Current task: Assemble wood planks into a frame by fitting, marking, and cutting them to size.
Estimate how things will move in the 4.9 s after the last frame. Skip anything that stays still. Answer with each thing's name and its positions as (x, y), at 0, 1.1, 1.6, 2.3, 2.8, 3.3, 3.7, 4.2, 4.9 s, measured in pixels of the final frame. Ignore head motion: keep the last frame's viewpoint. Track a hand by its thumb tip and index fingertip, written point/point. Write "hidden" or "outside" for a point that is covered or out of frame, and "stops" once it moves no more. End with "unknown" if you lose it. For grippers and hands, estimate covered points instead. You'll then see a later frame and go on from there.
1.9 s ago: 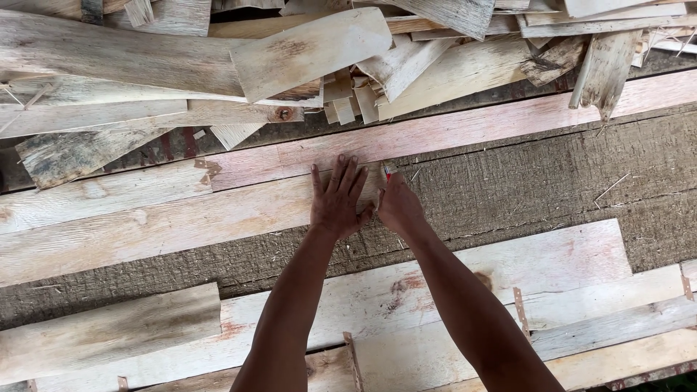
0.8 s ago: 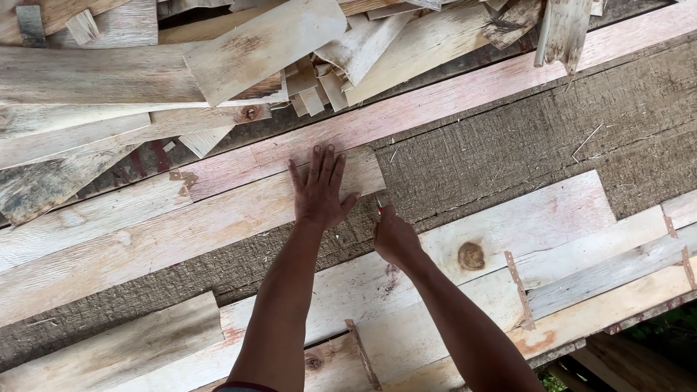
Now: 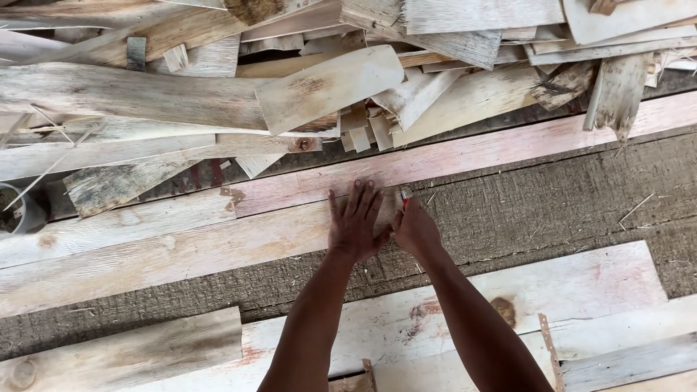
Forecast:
red utility knife: (404, 200) (403, 213) (410, 234) (408, 213) (397, 199) (401, 204) (409, 233) (413, 235) (412, 229)
right hand: (401, 210)/(406, 210) (402, 232)/(411, 223) (408, 255)/(416, 243) (404, 225)/(411, 223) (396, 207)/(404, 204) (399, 217)/(410, 204) (405, 251)/(414, 239) (411, 241)/(415, 240) (395, 211)/(406, 207)

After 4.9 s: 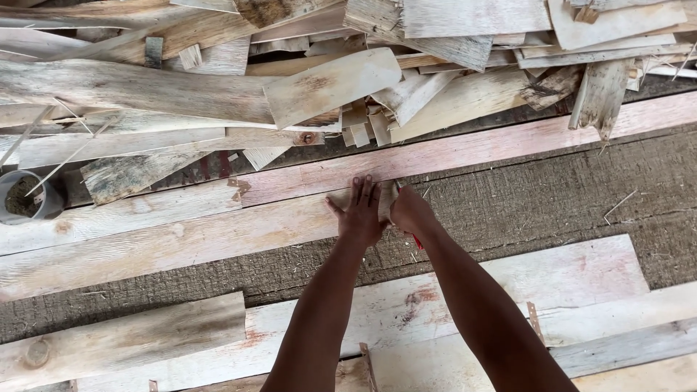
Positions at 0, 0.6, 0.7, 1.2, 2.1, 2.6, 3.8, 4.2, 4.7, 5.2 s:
red utility knife: (408, 220) (409, 229) (411, 233) (408, 233) (403, 214) (404, 222) (409, 241) (406, 228) (408, 242) (405, 229)
right hand: (393, 202)/(403, 199) (398, 215)/(405, 209) (401, 225)/(408, 218) (407, 247)/(418, 235) (401, 221)/(407, 218) (402, 232)/(410, 224) (407, 252)/(413, 244) (402, 239)/(409, 229) (405, 254)/(413, 241) (403, 238)/(408, 230)

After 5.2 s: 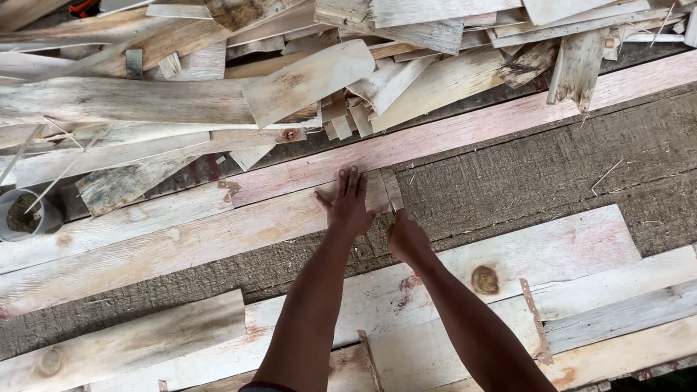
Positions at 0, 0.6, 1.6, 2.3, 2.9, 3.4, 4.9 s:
red utility knife: (394, 216) (399, 216) (397, 220) (401, 185) (405, 180) (411, 132) (401, 166)
small veneer offcut: (391, 188) (391, 188) (391, 188) (390, 184) (390, 181) (392, 128) (387, 75)
right hand: (393, 224)/(398, 217) (395, 227)/(403, 222) (385, 239)/(399, 221) (393, 191)/(405, 184) (394, 186)/(399, 184) (394, 115)/(399, 119) (391, 174)/(398, 171)

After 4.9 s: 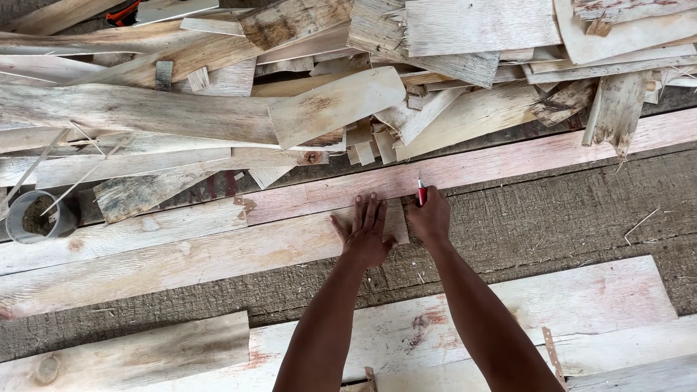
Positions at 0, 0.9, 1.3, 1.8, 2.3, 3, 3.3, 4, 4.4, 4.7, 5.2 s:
red utility knife: (421, 196) (419, 193) (419, 191) (418, 191) (428, 204) (419, 194) (421, 191) (448, 140) (430, 233) (421, 232) (424, 229)
right hand: (411, 203)/(418, 201) (406, 201)/(415, 202) (406, 202)/(414, 203) (402, 199)/(415, 202) (416, 207)/(420, 209) (406, 202)/(416, 204) (406, 201)/(413, 204) (433, 123)/(446, 101) (415, 228)/(416, 223) (406, 235)/(410, 228) (406, 233)/(409, 226)

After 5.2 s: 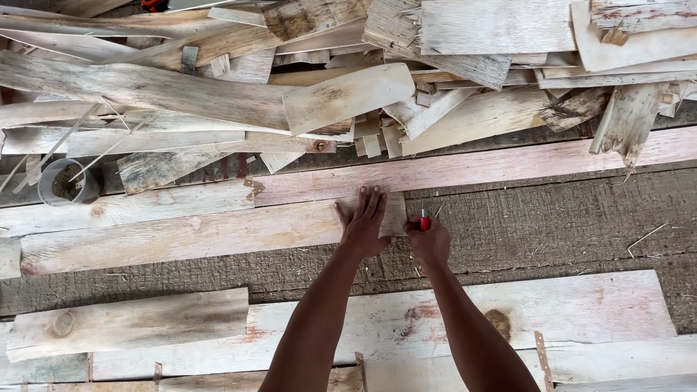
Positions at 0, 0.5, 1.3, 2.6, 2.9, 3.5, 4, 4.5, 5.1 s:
red utility knife: (425, 224) (424, 223) (374, 348) (202, 370) (171, 364) (143, 330) (135, 319) stops
short veneer plank with round knot: (130, 321) (130, 321) (130, 321) (130, 321) (134, 315) (120, 289) (118, 280) stops
left hand: (396, 239)/(385, 195) (396, 239)/(384, 194) (289, 361)/(271, 336) (70, 388)/(67, 373) (35, 352)/(16, 345) (10, 314)/(7, 300) (14, 301)/(17, 288) (17, 301)/(11, 293) (17, 303)/(8, 279)
right hand: (406, 227)/(410, 221) (403, 226)/(409, 221) (349, 334)/(356, 327) (183, 347)/(192, 339) (160, 339)/(169, 332) (137, 310)/(141, 308) (129, 300)/(132, 299) (128, 304)/(135, 303) (131, 302)/(138, 302)

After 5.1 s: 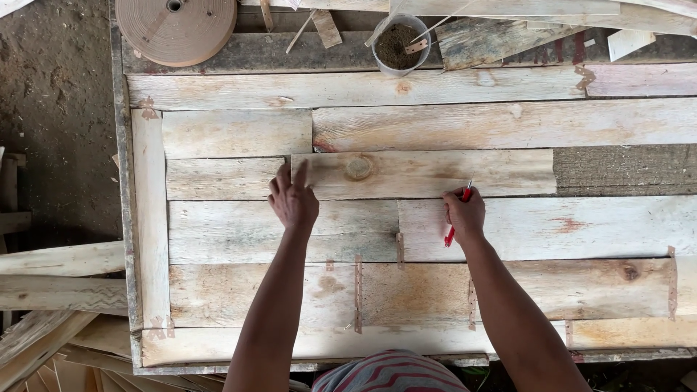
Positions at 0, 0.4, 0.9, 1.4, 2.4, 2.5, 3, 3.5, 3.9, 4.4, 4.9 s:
red utility knife: (460, 211) (465, 185) (439, 181) (435, 174) (433, 178) (433, 181) (440, 190) stops
left hand: (309, 190)/(304, 163) (324, 191)/(320, 163) (340, 188)/(346, 159) (365, 198)/(348, 158) (361, 198)/(348, 158) (361, 197)/(347, 158) (363, 196)/(346, 160) (364, 195)/(346, 160) (365, 197)/(347, 160) (364, 195)/(346, 160) (369, 199)/(369, 164)
right hand: (444, 195)/(452, 195) (447, 195)/(464, 179) (442, 196)/(441, 159) (445, 196)/(437, 160) (440, 201)/(430, 156) (437, 201)/(429, 156) (432, 196)/(427, 157) (422, 198)/(426, 158) stops

